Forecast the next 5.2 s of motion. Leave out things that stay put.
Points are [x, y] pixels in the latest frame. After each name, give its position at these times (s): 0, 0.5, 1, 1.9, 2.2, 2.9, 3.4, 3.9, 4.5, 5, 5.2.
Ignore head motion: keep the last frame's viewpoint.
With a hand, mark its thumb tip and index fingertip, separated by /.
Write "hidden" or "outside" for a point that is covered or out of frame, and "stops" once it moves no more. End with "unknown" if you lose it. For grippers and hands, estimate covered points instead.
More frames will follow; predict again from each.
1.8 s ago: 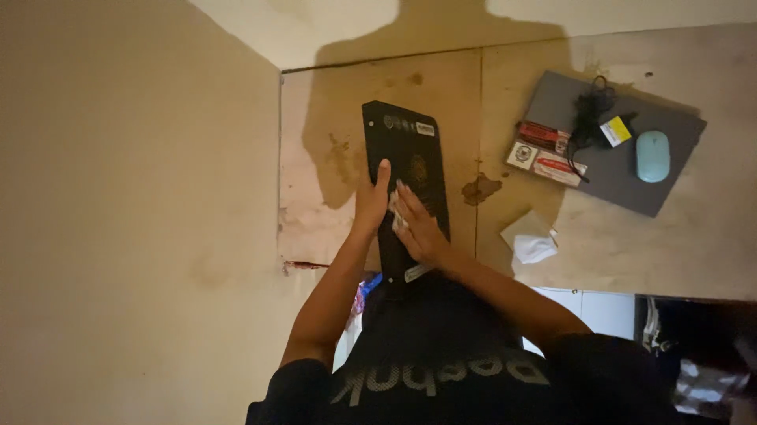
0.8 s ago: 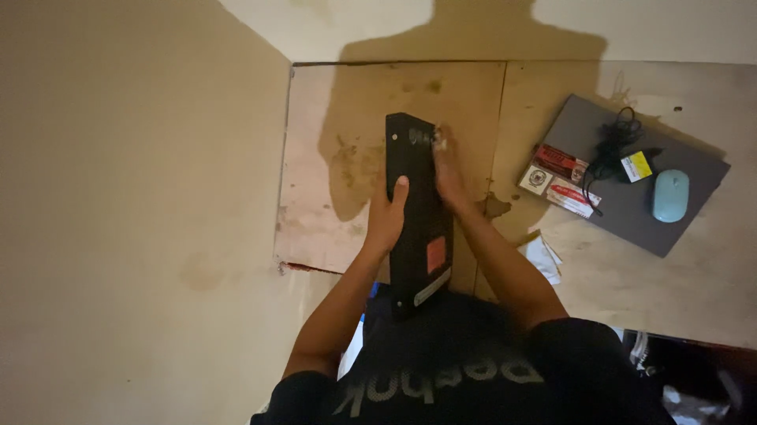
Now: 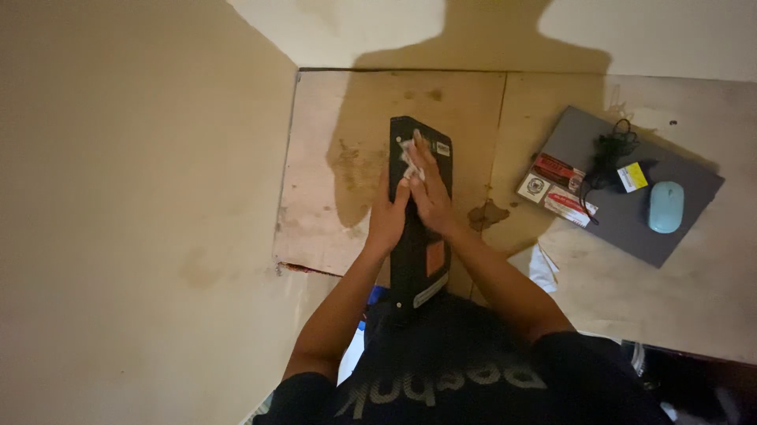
black document folder with gold emblem: [415, 220] [416, 217] [409, 214] [416, 210] [422, 214] [434, 213] [435, 216] [435, 219] [423, 212] stops
crumpled white wipe: [412, 158] [418, 144] [412, 160] [422, 173] [435, 219] [448, 194] [451, 195] [448, 194] [433, 196] [440, 230] [439, 234]
left hand: [407, 178]/[386, 162] [404, 170]/[385, 158] [384, 167]/[380, 161] [409, 168]/[394, 161] [420, 173]/[400, 159] [433, 174]/[407, 150] [438, 174]/[412, 152] [436, 178]/[412, 154] [422, 174]/[399, 163] [421, 172]/[398, 156] [427, 174]/[401, 158]
right hand: [411, 175]/[414, 141] [416, 147]/[422, 120] [408, 170]/[411, 140] [419, 185]/[429, 153] [428, 230]/[439, 197] [446, 194]/[452, 177] [452, 194]/[455, 181] [442, 188]/[451, 162] [428, 205]/[436, 176] [434, 232]/[446, 205] [441, 240]/[446, 210]

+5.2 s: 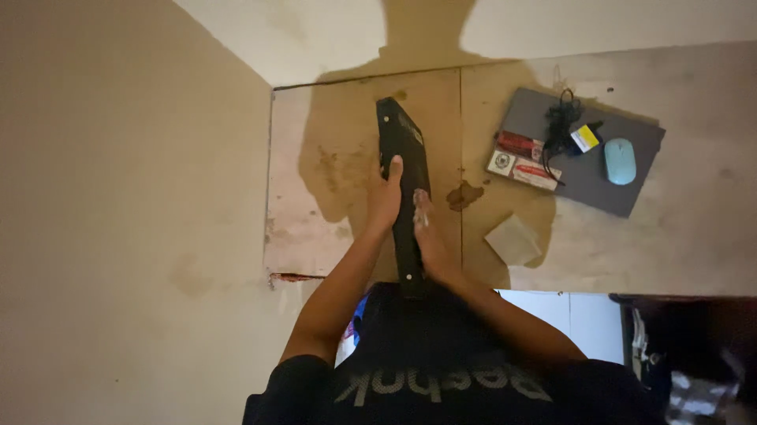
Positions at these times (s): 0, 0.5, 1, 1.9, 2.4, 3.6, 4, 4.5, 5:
crumpled white wipe: [420, 214] [432, 226] [423, 229] [421, 176] [419, 160] [420, 168] [413, 153] [414, 196] [430, 202]
left hand: [399, 152]/[374, 148] [418, 160]/[385, 150] [402, 209]/[366, 187] [398, 210]/[371, 187] [396, 207]/[369, 186] [398, 207]/[373, 189] [404, 208]/[380, 190] [414, 198]/[387, 184] [410, 207]/[381, 170]
right hand: [423, 219]/[424, 192] [429, 224]/[431, 205] [416, 238]/[423, 213] [443, 170]/[429, 158] [412, 153]/[416, 137] [420, 167]/[420, 152] [406, 155]/[410, 132] [411, 200]/[413, 173] [420, 186]/[426, 177]

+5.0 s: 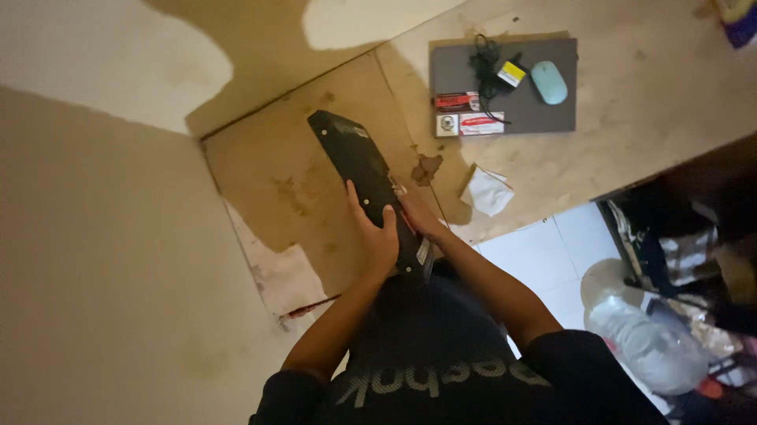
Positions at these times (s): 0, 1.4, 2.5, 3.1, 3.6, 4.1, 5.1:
black document folder with gold emblem: [373, 189] [390, 191] [412, 187] [424, 183] [428, 182] [427, 184] [417, 181]
crumpled white wipe: [400, 190] [427, 218] [487, 236] [482, 244] [487, 241] [477, 227] [478, 228]
left hand: [385, 204]/[343, 182] [438, 261]/[432, 234] [464, 242]/[456, 217] [483, 252]/[471, 209] [485, 250]/[472, 209] [483, 251]/[471, 208] [477, 246]/[466, 206]
right hand: [385, 179]/[386, 167] [423, 216]/[416, 210] [488, 236]/[484, 220] [483, 241]/[481, 237] [487, 237]/[477, 236] [476, 227]/[476, 226] [475, 227]/[474, 227]

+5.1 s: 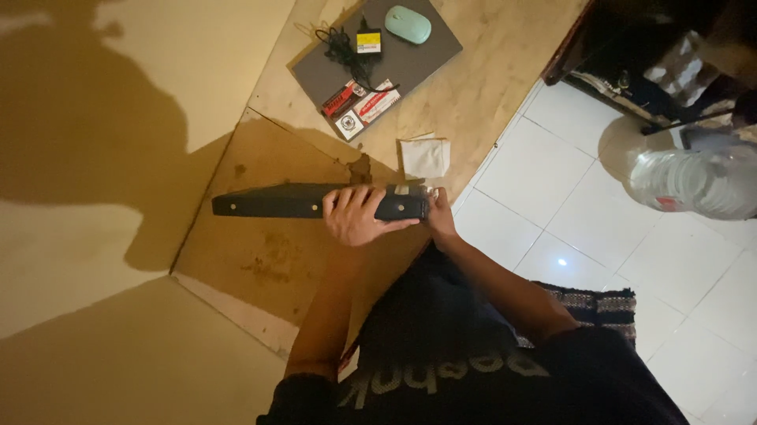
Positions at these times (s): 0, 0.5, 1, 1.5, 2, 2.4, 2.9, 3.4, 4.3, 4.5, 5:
black document folder with gold emblem: [319, 202] [318, 202] [319, 201] [320, 197] [320, 194] [353, 186] [357, 178] [348, 175] [345, 182] [346, 176] [348, 172]
crumpled white wipe: [432, 192] [432, 192] [433, 191] [449, 185] [403, 199] [347, 202] [213, 194] [236, 184] [377, 184] [330, 185] [232, 203]
left hand: [414, 221]/[381, 192] [415, 222]/[381, 192] [415, 219]/[383, 189] [391, 213]/[364, 183] [262, 178]/[255, 178] [236, 171]/[272, 171] [232, 174]/[259, 152] [240, 176]/[252, 164] [224, 184]/[226, 175] [224, 181]/[225, 167] [228, 158]/[248, 151]
right hand: [429, 193]/[428, 193] [430, 188]/[426, 192] [427, 187]/[426, 193] [446, 188]/[448, 182] [403, 197]/[393, 188] [351, 206]/[344, 184] [210, 200]/[198, 175] [245, 189]/[231, 169] [378, 185]/[378, 169] [331, 191]/[335, 174] [233, 195]/[215, 181]

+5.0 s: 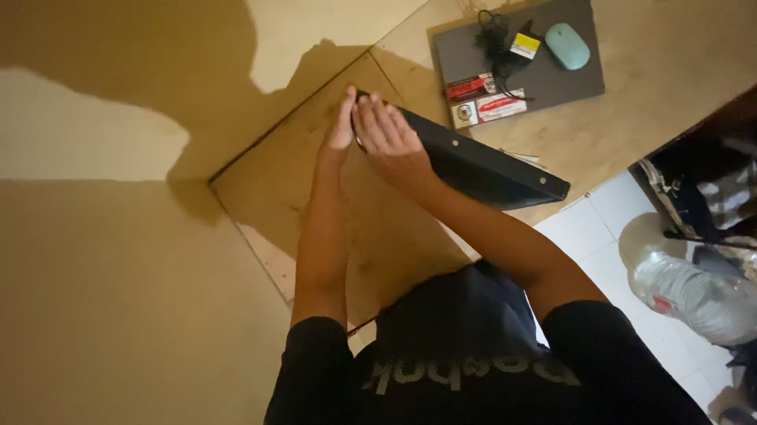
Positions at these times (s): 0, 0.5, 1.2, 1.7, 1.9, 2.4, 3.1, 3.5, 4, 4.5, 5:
black document folder with gold emblem: [457, 156] [461, 162] [453, 161] [443, 167] [441, 172] [436, 180] [404, 210] [398, 223] [377, 228] [330, 220] [290, 209]
left hand: [353, 90]/[364, 92] [361, 99]/[357, 92] [354, 97]/[358, 98] [333, 109]/[336, 105] [379, 125]/[345, 145] [472, 196]/[424, 195] [422, 228]/[421, 227] [402, 241]/[407, 241] [352, 242]/[361, 242] [297, 242]/[300, 240] [256, 227]/[247, 233]
right hand: [363, 130]/[354, 109] [375, 172]/[362, 153] [453, 221]/[441, 197] [556, 205]/[541, 207] [549, 198]/[533, 192] [522, 198]/[508, 199] [491, 224]/[493, 219] [484, 197]/[481, 193] [413, 215]/[413, 204] [368, 215]/[376, 200] [322, 207]/[331, 191]

